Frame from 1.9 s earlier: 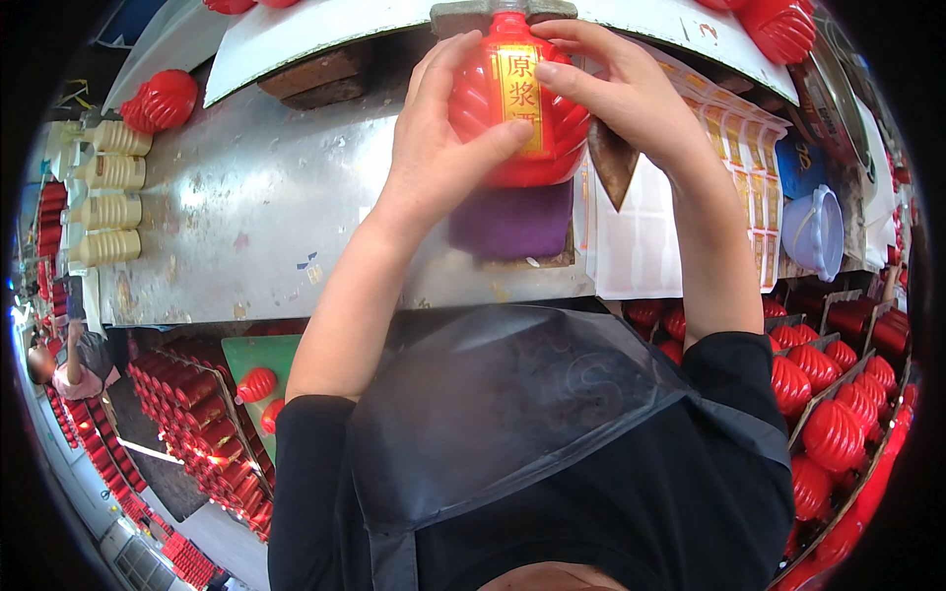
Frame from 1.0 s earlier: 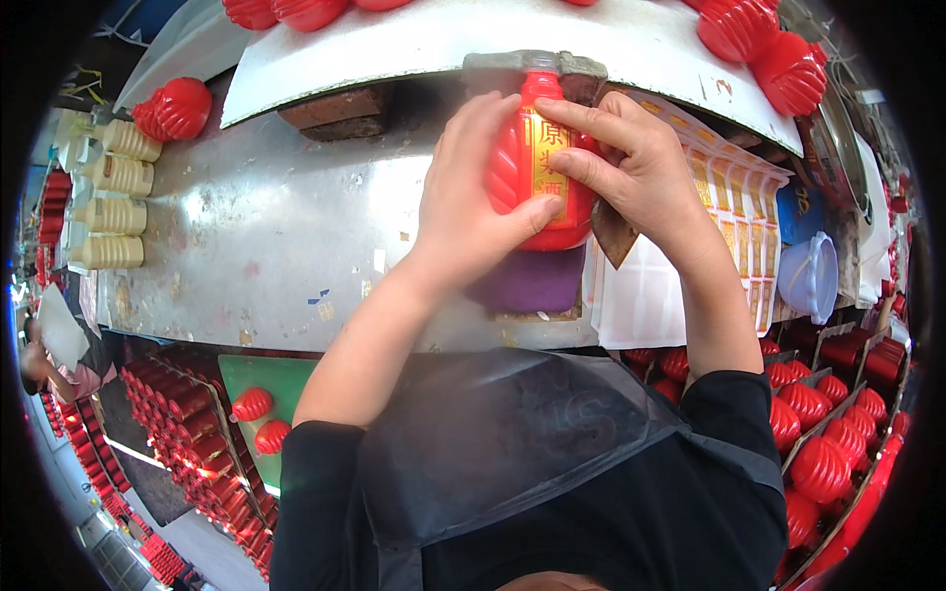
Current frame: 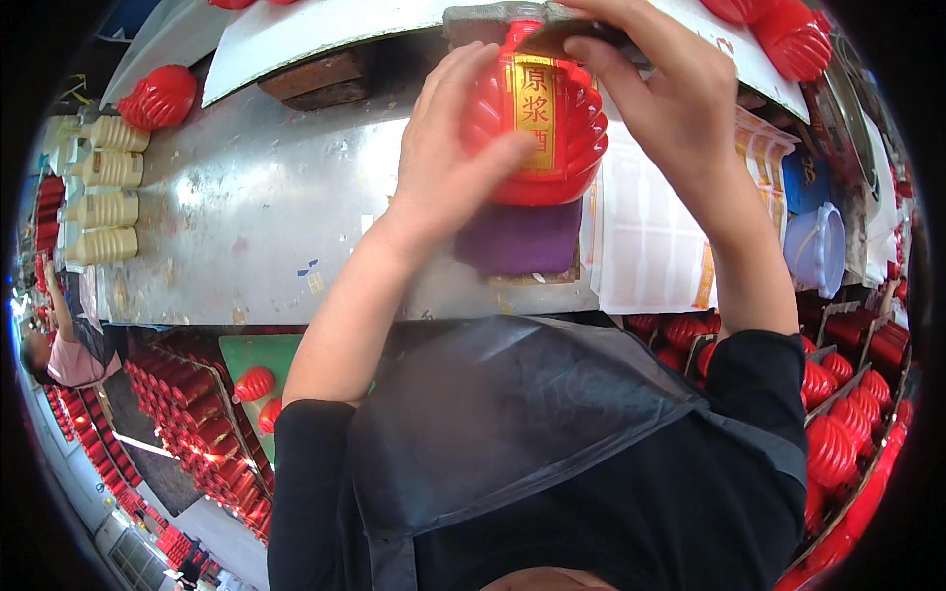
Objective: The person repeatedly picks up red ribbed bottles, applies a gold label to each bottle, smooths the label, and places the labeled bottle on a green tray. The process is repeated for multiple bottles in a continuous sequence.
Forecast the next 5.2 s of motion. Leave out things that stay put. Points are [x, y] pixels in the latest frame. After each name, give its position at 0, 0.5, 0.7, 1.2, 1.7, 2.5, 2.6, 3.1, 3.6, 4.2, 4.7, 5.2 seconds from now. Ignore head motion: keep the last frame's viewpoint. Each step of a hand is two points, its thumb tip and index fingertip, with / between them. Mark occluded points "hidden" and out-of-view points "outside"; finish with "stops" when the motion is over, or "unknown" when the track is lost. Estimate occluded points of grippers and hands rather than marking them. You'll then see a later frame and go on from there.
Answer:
red ribbed bottle: [532, 124] [531, 120] [534, 120] [535, 121] [534, 121] [530, 121] [528, 125] [539, 160] [541, 154] [541, 151] [533, 142] [539, 151]
flat brown scraper: [569, 35] [614, 185] [591, 196] [601, 197] [637, 105] [614, 181] [607, 187] [617, 230] [618, 219] [577, 72] [605, 159] [560, 81]
gold label with characters: [534, 114] [532, 111] [536, 107] [540, 110] [537, 112] [534, 115] [538, 119] [543, 179] [542, 175] [541, 169] stops
left hand: [530, 144]/[486, 52] [500, 119]/[480, 56] [531, 137]/[487, 55] [536, 144]/[489, 57] [541, 151]/[480, 55] [516, 60]/[492, 53] [518, 66]/[494, 55] [533, 112]/[519, 55] [558, 155]/[514, 51] [542, 125]/[504, 40] [529, 89]/[501, 42] [517, 82]/[498, 41]
right hand: [575, 58]/[551, 27] [606, 121]/[606, 86] [544, 114]/[585, 56] [542, 113]/[576, 59] [630, 35]/[592, 52] [599, 115]/[595, 88] [575, 96]/[585, 67] [562, 125]/[558, 89] [570, 96]/[563, 90] [600, 87]/[593, 55] [603, 166]/[599, 141] [585, 76]/[569, 34]

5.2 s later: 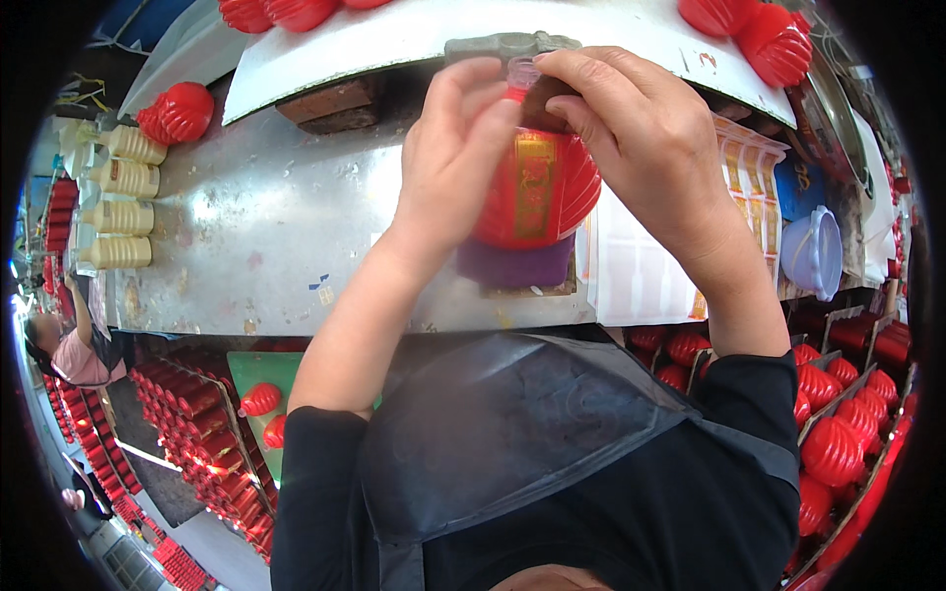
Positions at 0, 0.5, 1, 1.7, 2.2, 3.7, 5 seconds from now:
red ribbed bottle: [532, 170] [527, 147] stops
flat brown scraper: [547, 105] [524, 262] [569, 201] [582, 224] [578, 226] [530, 154] [512, 197]
gold label with characters: [534, 185] [529, 137] [527, 133] [531, 132] stops
left hand: [511, 108]/[494, 71] [478, 76]/[486, 73] [495, 152]/[459, 101] [525, 167]/[464, 100] [517, 164]/[463, 100] [504, 154]/[472, 102] [427, 133]/[471, 96]
right hand: [570, 100]/[552, 62] [552, 259]/[536, 248] [575, 203]/[568, 176] [530, 153]/[572, 87] [530, 157]/[573, 88] [562, 164]/[541, 148] [529, 238]/[508, 215]

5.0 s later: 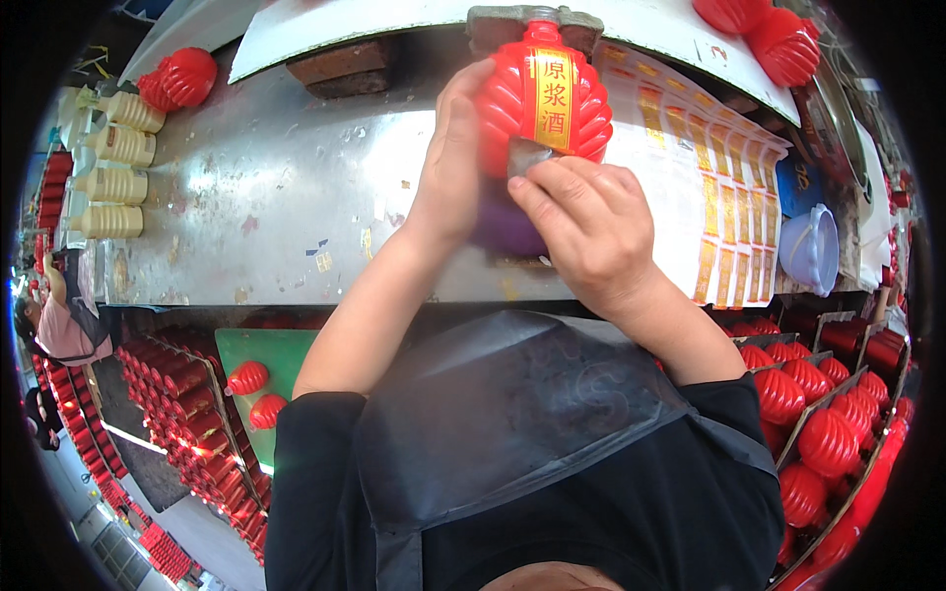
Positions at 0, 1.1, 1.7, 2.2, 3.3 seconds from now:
flat brown scraper: [531, 160] [586, 212] [581, 212] [594, 208] [604, 160]
left hand: [447, 91]/[489, 64] [544, 134]/[482, 73] [538, 134]/[481, 71] [513, 117]/[483, 69] [551, 146]/[484, 76]
right hand: [545, 202]/[527, 176] [564, 138]/[596, 76] [548, 141]/[598, 69] [573, 120]/[596, 75] [578, 104]/[592, 80]

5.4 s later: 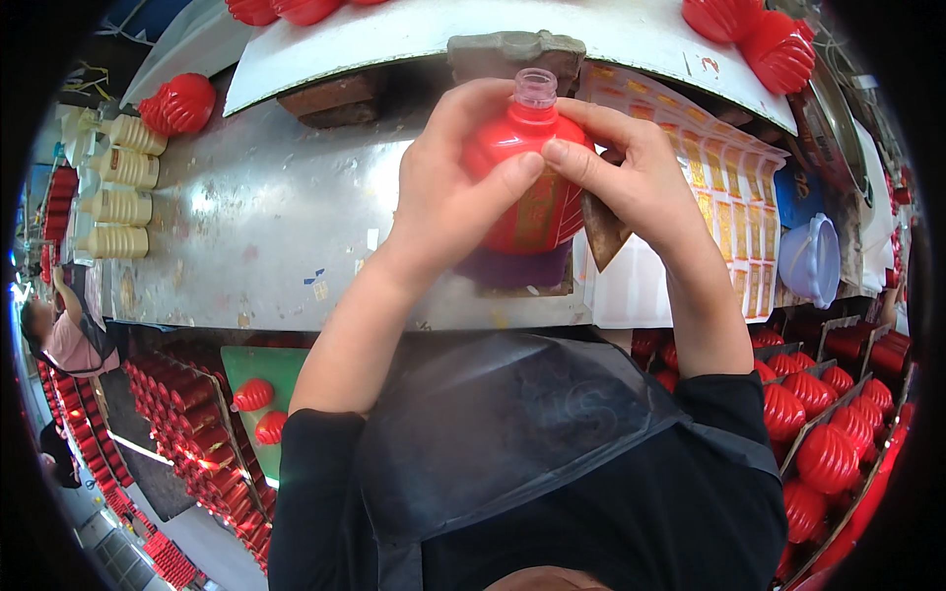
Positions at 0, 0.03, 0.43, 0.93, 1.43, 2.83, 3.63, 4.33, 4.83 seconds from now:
red ribbed bottle: [528, 174] [527, 175] [534, 171] [528, 150] [532, 167] [300, 457] [277, 467] hidden hidden
red ribbed bottle: [185, 102] [185, 102] [185, 102] [185, 102] [185, 102] [185, 102] [185, 102] [197, 100] [182, 137]
flat brown scraper: [605, 230] [604, 231] [594, 138] [509, 234] [582, 142] [614, 131] [532, 98] [633, 210] [600, 289]
gold label with characters: [538, 202] [537, 201] [535, 195] [531, 158] [544, 185] hidden hidden hidden hidden
left hand: [537, 160]/[505, 86] [535, 155]/[506, 88] [489, 115]/[502, 84] [472, 83]/[485, 63] [500, 109]/[506, 56] [284, 466]/[294, 470] [219, 430]/[211, 437] [175, 76]/[157, 79] [150, 140]/[144, 153]
right hand: [553, 157]/[550, 120] [553, 155]/[548, 122] [596, 134]/[586, 95] [554, 241]/[535, 226] [578, 126]/[579, 91] [577, 40]/[547, 21] [463, 35]/[472, 76] [596, 134]/[584, 165] [551, 213]/[543, 240]

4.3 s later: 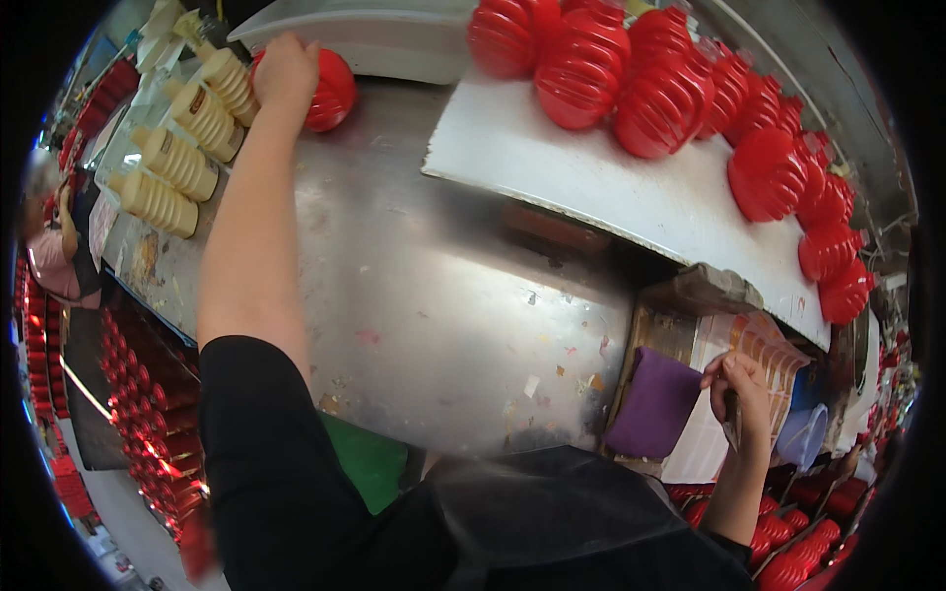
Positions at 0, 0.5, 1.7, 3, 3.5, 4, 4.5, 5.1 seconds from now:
red ribbed bottle: [324, 90] [285, 122] [654, 339] [673, 360] [668, 356] [669, 350] [669, 347] [666, 336]
flat brown scraper: [732, 417] [688, 462] hidden [731, 426] [721, 416] [711, 438] [710, 436] [706, 426]
gold label with characters: hidden hidden [671, 443] [709, 373] [702, 369] [699, 365] [701, 365] [695, 354]
left hand: [317, 46]/[292, 34] [253, 104]/[235, 113] [693, 363]/[667, 291] [704, 393]/[689, 310] [702, 392]/[700, 312] [696, 379]/[725, 351] [703, 363]/[713, 319] [698, 356]/[701, 311]
right hand: [729, 355]/[709, 371] [679, 403]/[661, 418] [661, 481]/[665, 467] [731, 367]/[733, 339] [717, 356]/[718, 317] [701, 384]/[724, 313] [701, 381]/[723, 309] [695, 375]/[720, 306]

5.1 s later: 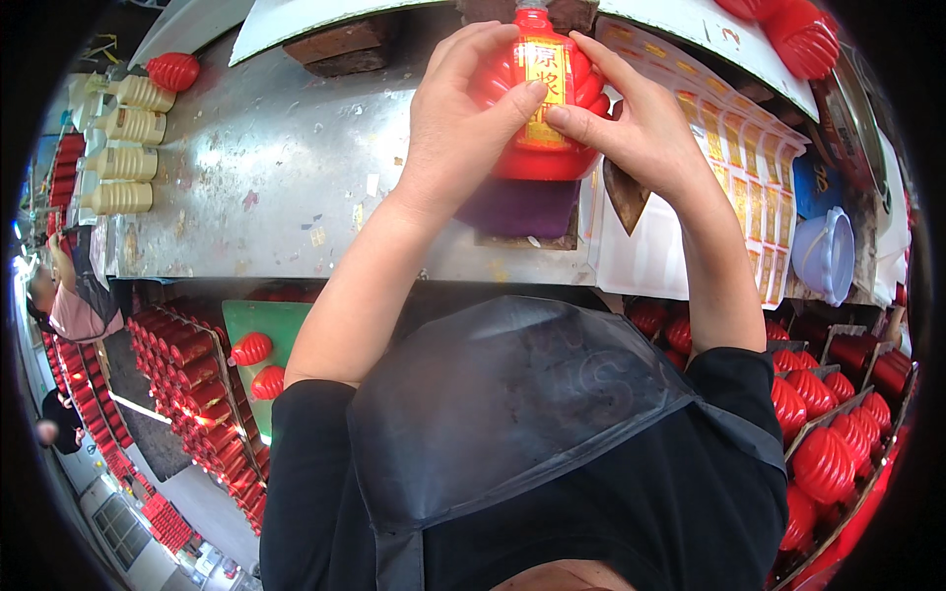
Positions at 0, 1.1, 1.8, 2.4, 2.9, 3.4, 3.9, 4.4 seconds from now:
flat brown scraper: [625, 195] [629, 193] [628, 192] [628, 193] [636, 194] [635, 195] [628, 167] [635, 163]
left hand: [534, 87]/[512, 38] [530, 104]/[502, 38] [528, 114]/[488, 38] [531, 117]/[485, 35] [505, 90]/[489, 37] [531, 114]/[498, 44] [555, 124]/[484, 34] [558, 135]/[494, 35]
right hand: [550, 114]/[577, 41] [555, 112]/[578, 41] [552, 113]/[574, 44] [551, 114]/[575, 41] [573, 100]/[572, 41] [572, 105]/[572, 43] [575, 73]/[551, 41] [563, 100]/[540, 46]

